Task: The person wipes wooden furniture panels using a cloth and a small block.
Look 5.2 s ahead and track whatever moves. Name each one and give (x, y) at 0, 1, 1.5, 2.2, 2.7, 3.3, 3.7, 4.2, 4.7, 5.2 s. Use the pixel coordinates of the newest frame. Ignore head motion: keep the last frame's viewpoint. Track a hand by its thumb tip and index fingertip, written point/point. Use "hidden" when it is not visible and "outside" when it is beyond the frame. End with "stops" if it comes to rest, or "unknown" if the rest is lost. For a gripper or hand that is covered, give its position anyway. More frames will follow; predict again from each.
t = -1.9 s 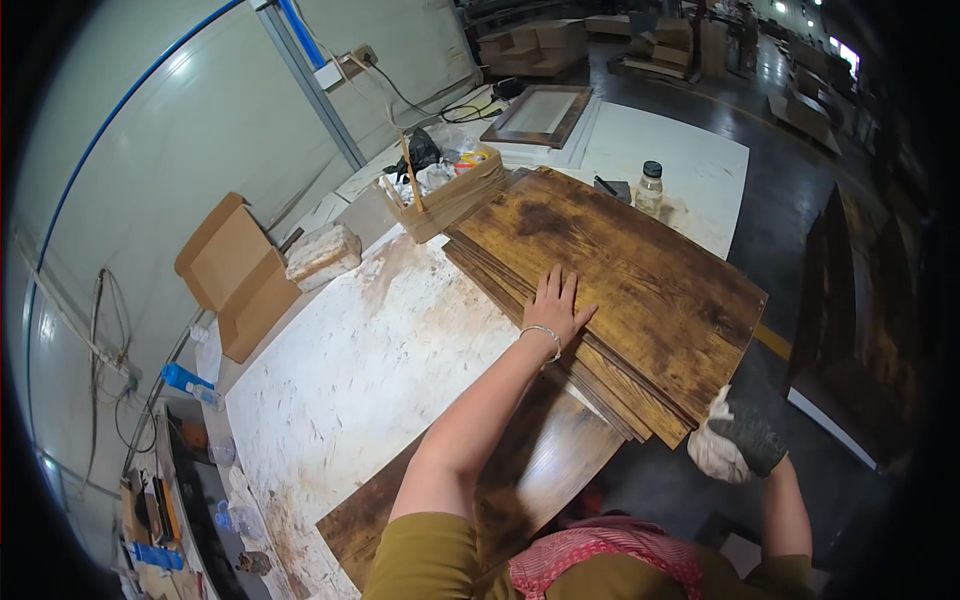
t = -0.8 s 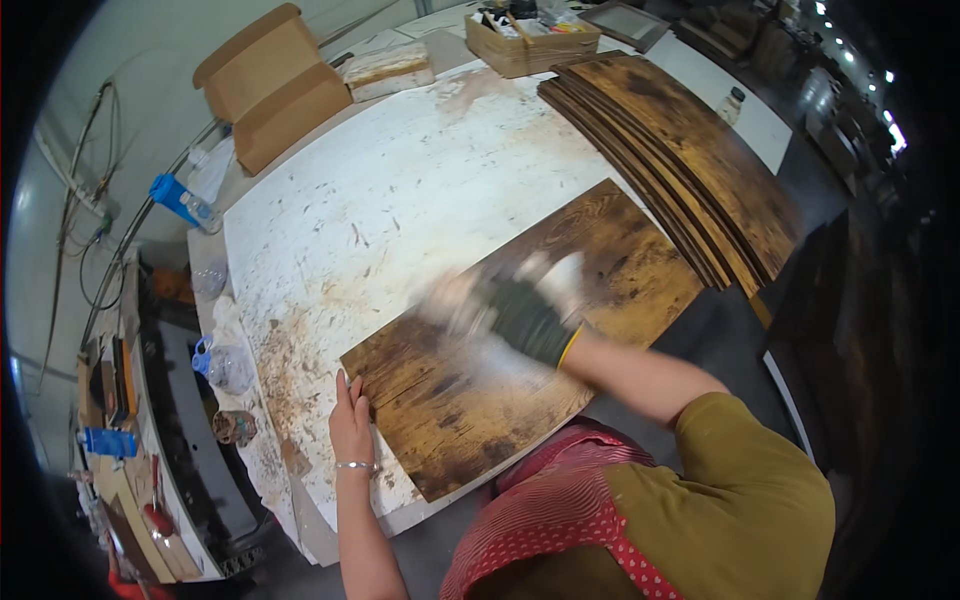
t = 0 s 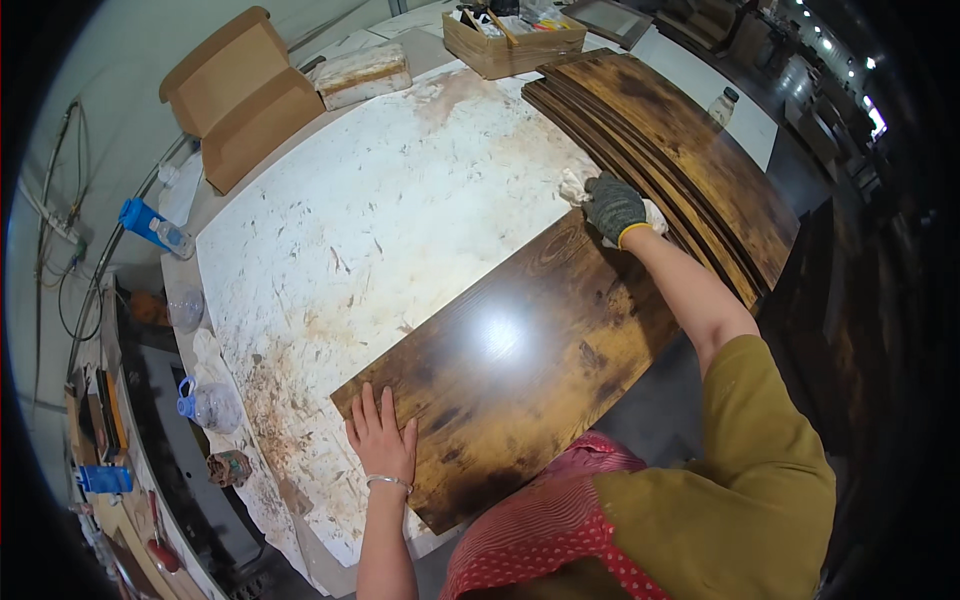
rustic brown wooden panel: (510, 364) (527, 353) (505, 366) (509, 361) (512, 358) (506, 380) (520, 361) (537, 352) (539, 378) (536, 392)
stained white cloth: (600, 202) (417, 362) (614, 198) (581, 207) (546, 278) (448, 321) (472, 463) (703, 356) (690, 375) (712, 401)
left hand: (412, 423)/(384, 392) (392, 428)/(367, 400) (395, 425)/(375, 403) unknown
right hand: (574, 203)/(581, 194) (401, 389)/(396, 356) (598, 198)/(605, 185) (586, 229)/(577, 204) (515, 308)/(509, 288) (457, 351)/(438, 334) (514, 469)/(504, 452) (708, 329)/(705, 334) (680, 346)/(668, 344) (703, 378)/(696, 373)

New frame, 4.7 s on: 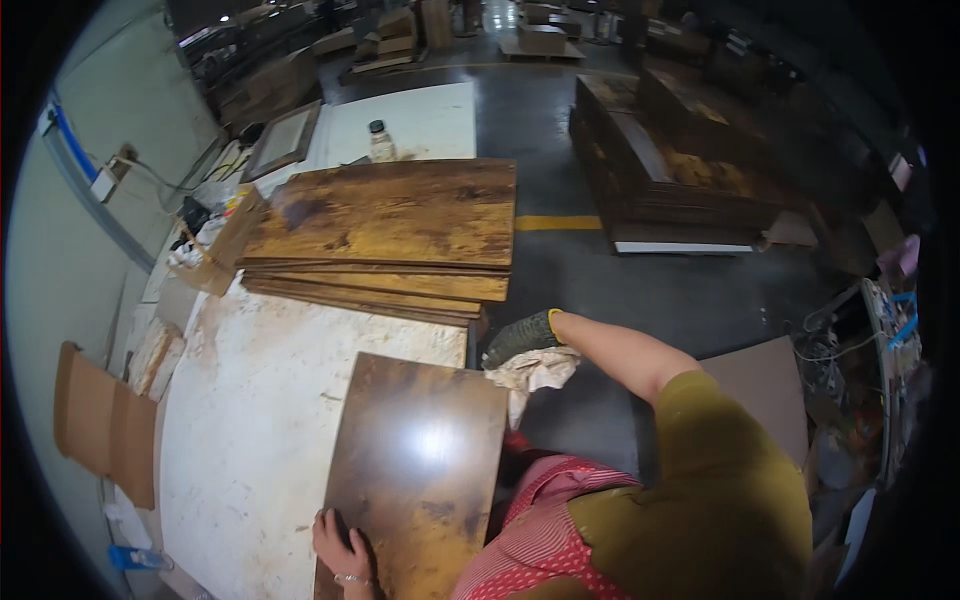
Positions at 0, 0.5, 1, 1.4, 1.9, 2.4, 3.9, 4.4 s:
rustic brown wooden panel: (413, 487) (412, 503) (343, 484) (294, 476) (371, 505) (375, 533) (381, 495) (389, 471)
stained white cloth: (533, 375) (559, 383) (518, 360) (438, 350) (520, 332) (366, 403) (519, 369) (553, 408)
left hand: (354, 530)/(328, 512) (385, 578)/(344, 560) (258, 569)/(252, 578) (268, 583)/(252, 588) (427, 576)/(417, 566) outside outside outside
right hand: (495, 370)/(493, 370) (523, 385)/(522, 381) (483, 372)/(472, 353) (386, 346)/(375, 316) (486, 325)/(471, 314) (351, 465)/(329, 454) (482, 371)/(486, 370) (520, 406)/(517, 409)

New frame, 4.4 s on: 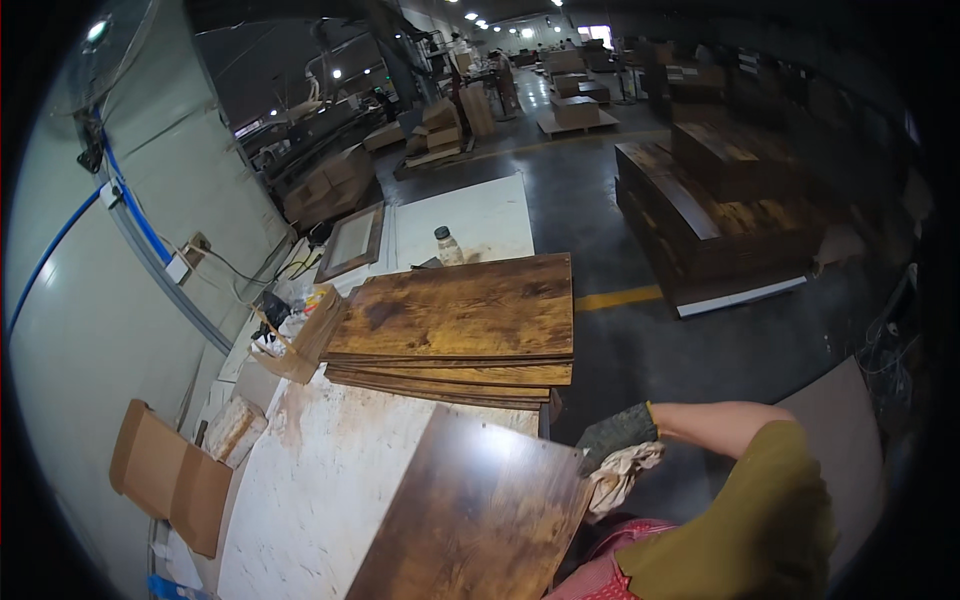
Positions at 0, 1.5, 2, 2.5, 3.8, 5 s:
rustic brown wooden panel: (465, 540) (457, 303) (457, 303) (457, 303) (442, 321) (456, 312)
stained white cloth: (619, 477) (556, 453) (464, 527) hidden (322, 517) hidden
stack of brown wooden panels: (442, 378) (442, 378) (442, 378) (445, 374) (473, 381) (468, 395)
left hand: outside (478, 393)/(471, 378) (429, 530)/(445, 528) (338, 499)/(312, 498) (316, 346)/(309, 350) (324, 353)/(322, 362)
right hand: (586, 477)/(584, 480) (557, 411)/(548, 409) (477, 534)/(462, 508) (581, 392)/(569, 391) (573, 275)/(576, 265) (569, 285)/(566, 302)

